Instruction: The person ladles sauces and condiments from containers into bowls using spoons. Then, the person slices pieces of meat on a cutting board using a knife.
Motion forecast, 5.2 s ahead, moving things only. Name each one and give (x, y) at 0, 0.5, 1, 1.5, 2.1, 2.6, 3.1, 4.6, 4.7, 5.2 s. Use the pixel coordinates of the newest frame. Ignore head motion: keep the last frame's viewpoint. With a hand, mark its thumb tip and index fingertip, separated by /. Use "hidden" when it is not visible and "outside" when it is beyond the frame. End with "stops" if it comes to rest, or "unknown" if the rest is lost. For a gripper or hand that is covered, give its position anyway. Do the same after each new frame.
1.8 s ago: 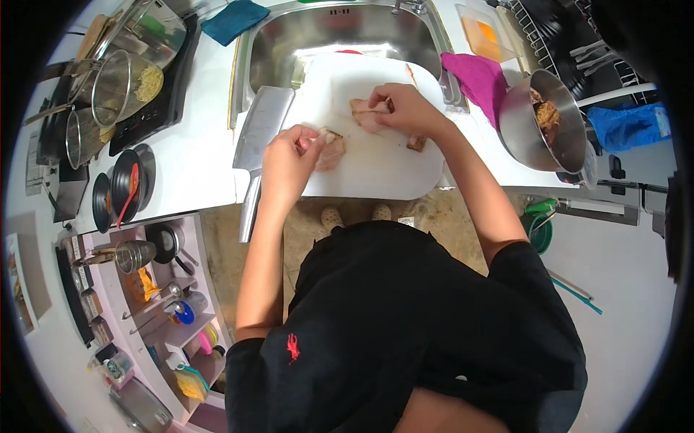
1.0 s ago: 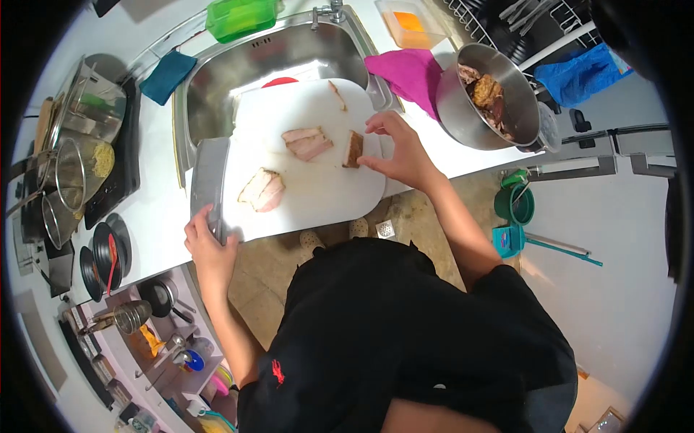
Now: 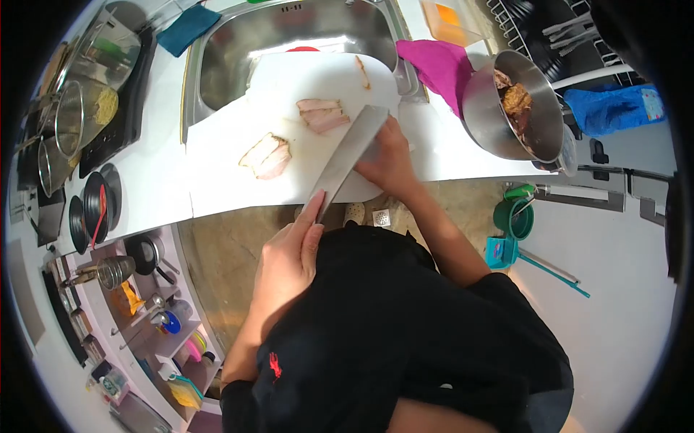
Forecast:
steel cleaver: (347, 160) (344, 172) (341, 170) (342, 161) (349, 142) (338, 153) (351, 132) (317, 135) (289, 133) (235, 157)
pork slice: hidden hidden hidden hidden hidden (340, 131) (340, 131) (340, 131) (336, 128) (313, 128)
left hand: (317, 225)/(314, 193) (322, 234)/(319, 202) (318, 228)/(316, 199) (315, 217)/(315, 193) (324, 193)/(324, 175) (310, 203)/(314, 193) (323, 181)/(327, 171) (283, 182)/(304, 188) (259, 182)/(279, 202) (219, 205)/(244, 219)
right hand: (350, 157)/(361, 124) (348, 159)/(359, 126) (349, 160)/(361, 124) (352, 159)/(358, 125) (352, 158)/(358, 121) (352, 156)/(359, 123) (351, 154)/(361, 131) (354, 131)/(365, 109) (348, 124)/(360, 108) (321, 125)/(340, 114)

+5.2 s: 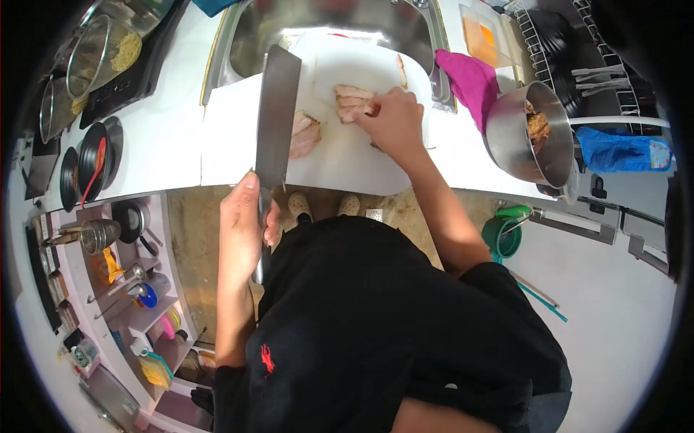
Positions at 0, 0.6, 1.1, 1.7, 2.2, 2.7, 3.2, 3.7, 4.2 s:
steel cleaver: (276, 124) (383, 148) (382, 160) (387, 151) (400, 130) (394, 134) (392, 138) (387, 140) (399, 127)
left hand: (248, 172)/(271, 192) (346, 207)/(344, 178) (350, 214)/(348, 184) (357, 195)/(355, 173) (367, 168)/(367, 155) (363, 172)/(361, 163) (359, 178)/(361, 162) (356, 179)/(356, 167) (372, 162)/(371, 153)
right hand: (358, 113)/(377, 107) (380, 152)/(399, 125) (381, 151)/(398, 123) (380, 153)/(396, 118) (382, 150)/(397, 117) (382, 149)/(398, 120) (383, 149)/(398, 119) stops

